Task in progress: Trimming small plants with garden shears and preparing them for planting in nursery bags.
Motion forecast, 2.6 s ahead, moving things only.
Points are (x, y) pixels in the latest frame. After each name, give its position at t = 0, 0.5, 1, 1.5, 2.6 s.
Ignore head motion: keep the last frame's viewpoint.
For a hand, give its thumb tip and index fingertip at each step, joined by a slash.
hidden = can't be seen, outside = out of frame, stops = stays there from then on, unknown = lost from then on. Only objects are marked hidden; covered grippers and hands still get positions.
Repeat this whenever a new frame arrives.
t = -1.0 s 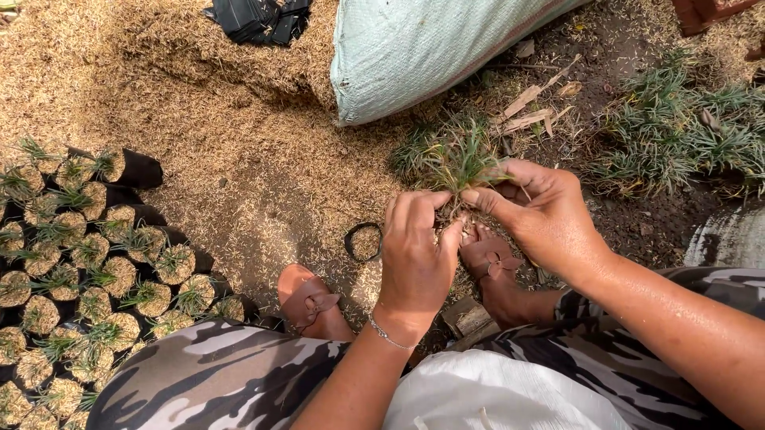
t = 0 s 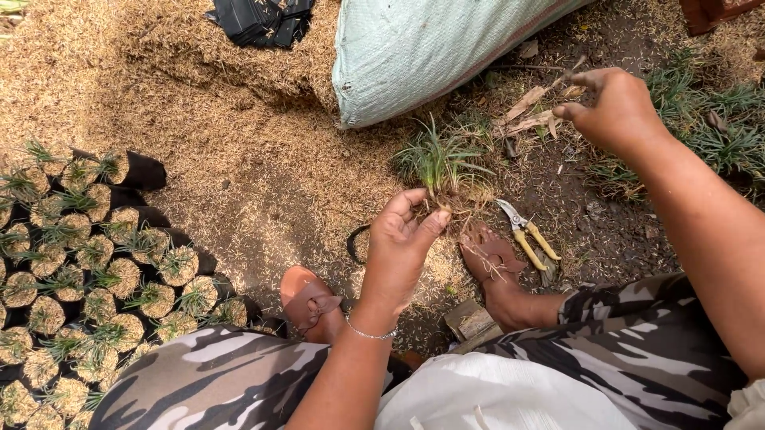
small green grass seedling with roots: (438, 177) (451, 176) (454, 174) (450, 175) (445, 174)
left hand: (445, 214)/(434, 189) (459, 213)/(448, 191) (458, 214)/(448, 191) (452, 207)/(450, 201) (450, 206)/(446, 197)
right hand: (554, 111)/(566, 94) (470, 204)/(471, 200) (491, 194)/(474, 179) (480, 192)/(473, 183) (474, 211)/(467, 204)

